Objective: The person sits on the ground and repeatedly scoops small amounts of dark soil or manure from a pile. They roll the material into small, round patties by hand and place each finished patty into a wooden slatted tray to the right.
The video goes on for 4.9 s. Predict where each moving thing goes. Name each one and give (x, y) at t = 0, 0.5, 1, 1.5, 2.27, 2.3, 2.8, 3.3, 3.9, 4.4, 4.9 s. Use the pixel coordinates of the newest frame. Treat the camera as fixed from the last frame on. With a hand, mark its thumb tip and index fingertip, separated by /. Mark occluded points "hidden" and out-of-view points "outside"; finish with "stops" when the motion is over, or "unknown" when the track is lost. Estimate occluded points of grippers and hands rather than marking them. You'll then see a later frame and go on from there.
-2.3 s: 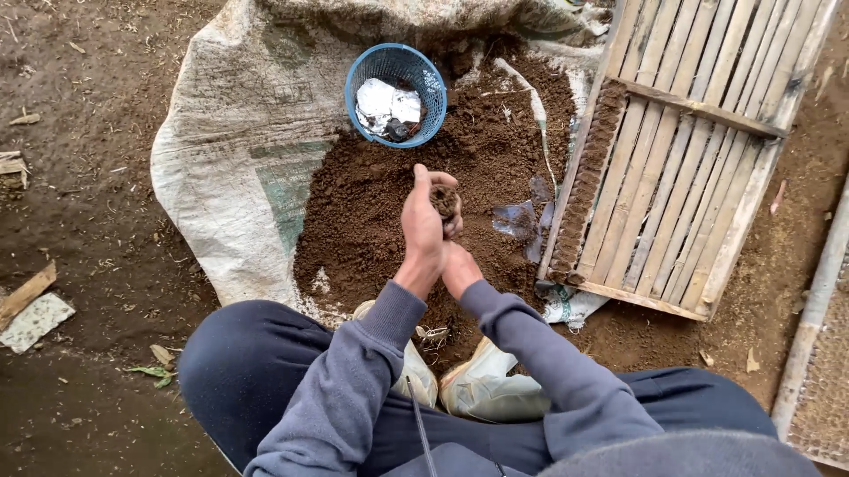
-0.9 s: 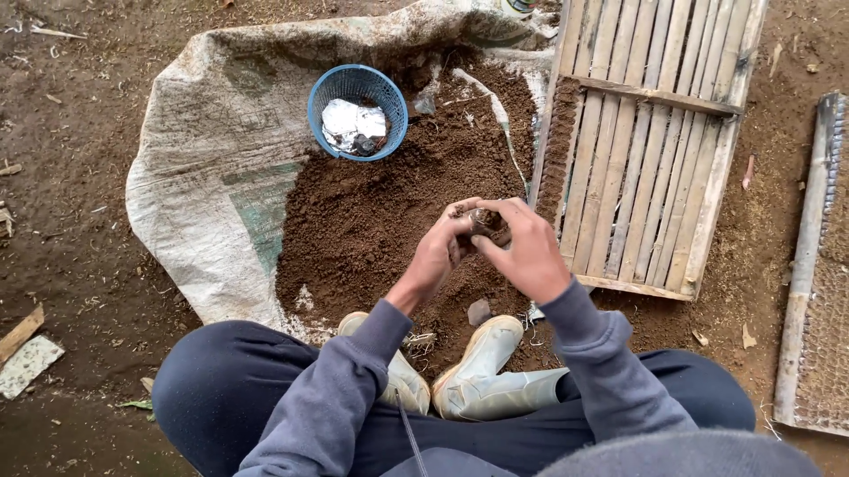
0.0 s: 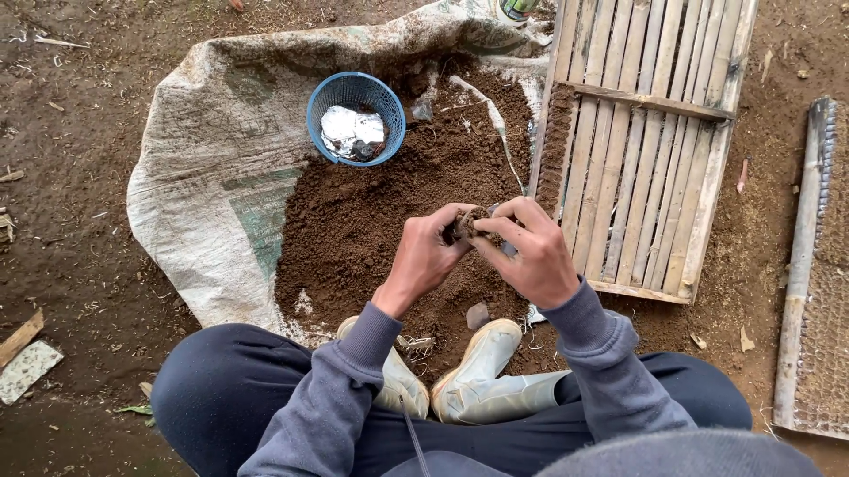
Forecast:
small dark soil patty: (470, 225) (471, 224) (472, 224) (501, 218) (481, 230) (482, 230) (479, 231) (480, 231) (472, 229) (475, 231) (445, 186)
left hand: (478, 235)/(476, 212) (483, 237)/(475, 214) (483, 244)/(487, 221) (475, 262)/(469, 172) (492, 249)/(499, 218) (493, 248)/(499, 218) (479, 247)/(490, 218) (481, 249)/(488, 222) (485, 249)/(491, 222) (475, 245)/(485, 221) (457, 203)/(454, 179)
right hand: (476, 236)/(477, 228) (484, 219)/(476, 203) (485, 240)/(478, 222) (498, 231)/(495, 220) (491, 247)/(490, 228) (490, 248)/(488, 232) (474, 250)/(499, 196) (479, 244)/(489, 208) (484, 241)/(482, 230) (477, 242)/(501, 210) (426, 261)/(431, 233)

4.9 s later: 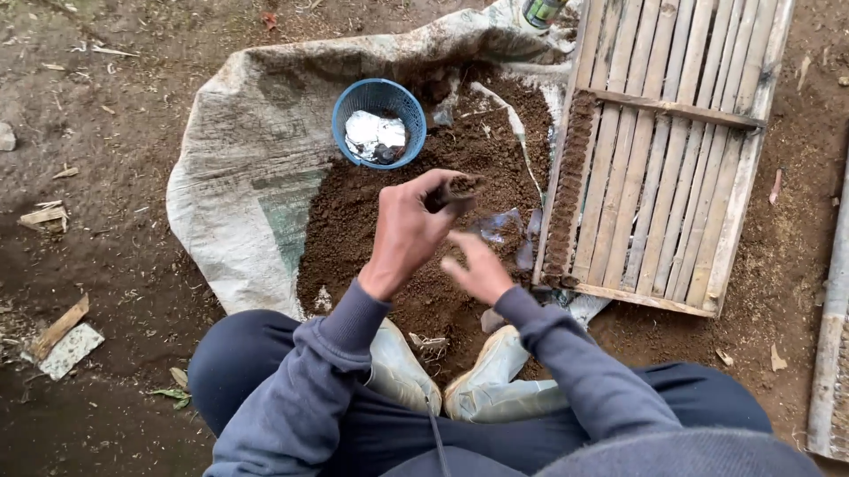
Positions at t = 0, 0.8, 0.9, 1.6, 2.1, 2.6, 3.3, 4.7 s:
small dark soil patty: (459, 187) (474, 219) (481, 234) (492, 229) (484, 229) (503, 236) (497, 230) (494, 235)
left hand: (470, 203)/(468, 179) (482, 234)/(486, 213) (489, 249)/(493, 230) (490, 246)/(498, 226) (489, 243)/(498, 220) (494, 250)/(502, 235) (502, 252)/(504, 236) (508, 250)/(507, 239)
right hand: (441, 261)/(447, 234) (510, 219)/(510, 206) (506, 227)/(503, 214) (494, 246)/(502, 195) (500, 237)/(512, 194) (493, 250)/(503, 207) (503, 237)/(503, 228) (495, 242)/(499, 227)

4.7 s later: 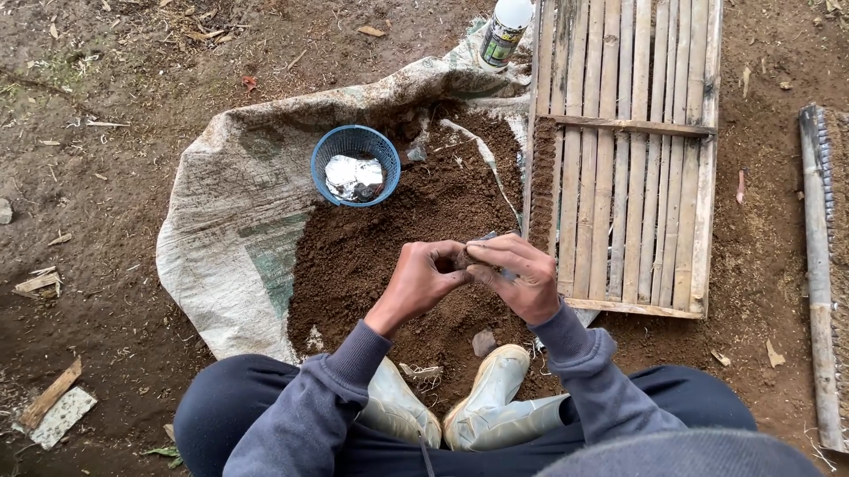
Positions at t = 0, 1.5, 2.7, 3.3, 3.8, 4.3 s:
small dark soil patty: (464, 258) (600, 258) (574, 280) (571, 288) (568, 288) (560, 288)
left hand: (480, 272)/(477, 261) (512, 285)/(507, 265) (545, 270)/(533, 241) (543, 267)/(533, 246) (539, 267)/(530, 248) (535, 265)/(528, 247)
right hand: (464, 265)/(466, 251) (526, 273)/(509, 256) (555, 282)/(551, 276) (551, 291)/(546, 284) stops

